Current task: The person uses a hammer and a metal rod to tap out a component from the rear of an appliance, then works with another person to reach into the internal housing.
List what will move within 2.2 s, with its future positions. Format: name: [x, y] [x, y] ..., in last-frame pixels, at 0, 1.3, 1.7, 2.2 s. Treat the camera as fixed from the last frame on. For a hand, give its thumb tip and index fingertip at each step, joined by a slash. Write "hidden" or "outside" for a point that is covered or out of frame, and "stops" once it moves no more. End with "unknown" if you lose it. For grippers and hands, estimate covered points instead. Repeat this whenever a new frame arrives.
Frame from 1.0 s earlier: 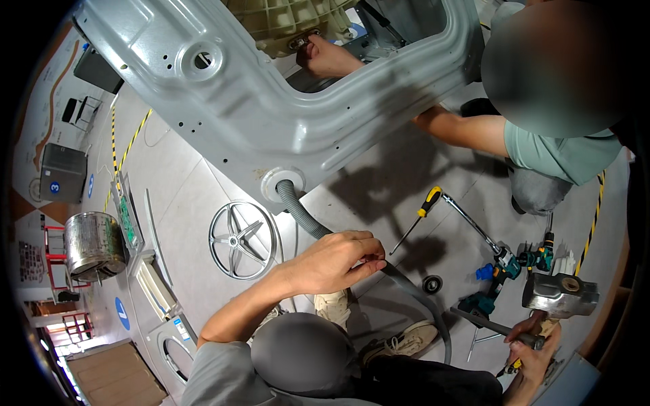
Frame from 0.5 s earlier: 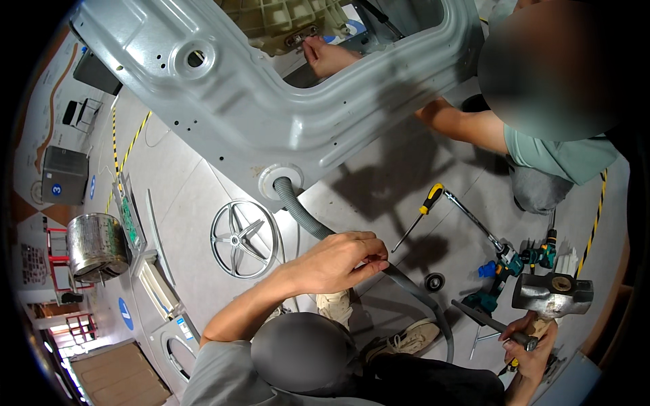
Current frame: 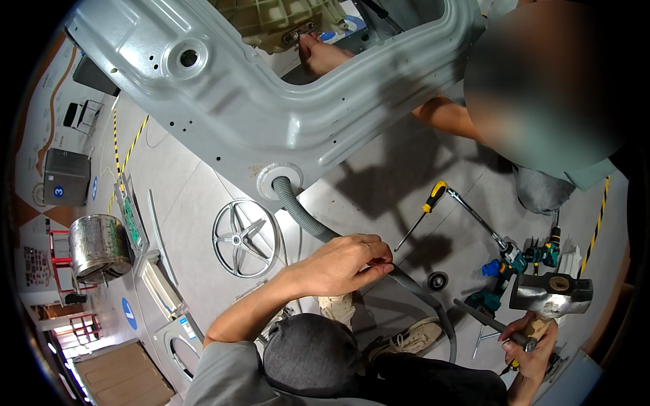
right hand: [503, 343]/[530, 314] [495, 345]/[519, 317] stops

